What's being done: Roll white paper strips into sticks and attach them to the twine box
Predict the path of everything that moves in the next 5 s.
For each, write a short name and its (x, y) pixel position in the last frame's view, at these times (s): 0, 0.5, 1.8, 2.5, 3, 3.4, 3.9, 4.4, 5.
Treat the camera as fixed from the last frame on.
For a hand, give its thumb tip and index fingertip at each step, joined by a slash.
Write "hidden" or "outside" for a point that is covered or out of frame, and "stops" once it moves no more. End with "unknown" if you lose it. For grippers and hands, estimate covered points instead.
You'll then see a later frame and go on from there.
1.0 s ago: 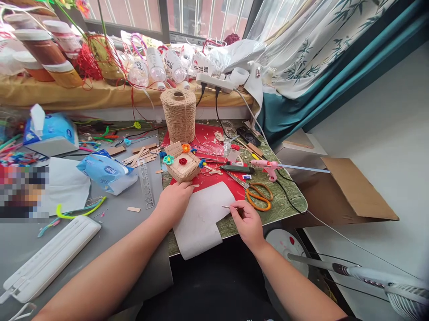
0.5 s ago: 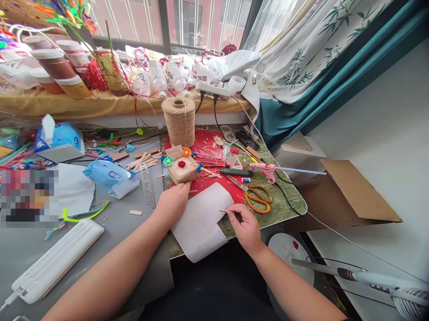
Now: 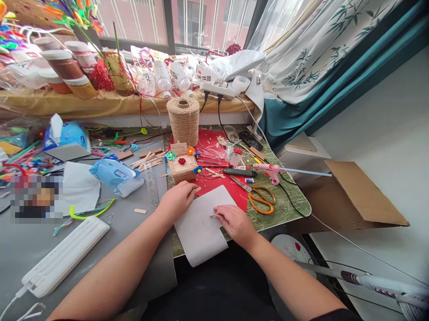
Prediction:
white paper sheet: (203, 224) (208, 212) (207, 216) stops
thin toothpick: (214, 216) (211, 195) (204, 211) (205, 202) (204, 204) hidden hidden hidden hidden
flat wooden craft stick: hidden hidden hidden hidden hidden hidden (136, 165) (120, 141) (199, 177)
left hand: (196, 190)/(198, 190) (198, 186)/(198, 188) (205, 219)/(205, 215) (205, 207)/(204, 203) (204, 209)/(206, 208) (198, 197)/(198, 194) (197, 203)/(204, 193) (193, 194)/(195, 191) (189, 189)/(193, 187)
right hand: (219, 217)/(214, 215) (216, 194)/(214, 194) (207, 214)/(202, 210) (202, 210)/(202, 194) (202, 215)/(200, 197) (172, 190)/(163, 178) (144, 160)/(143, 162) (134, 149)/(136, 150) (189, 191)/(192, 190)

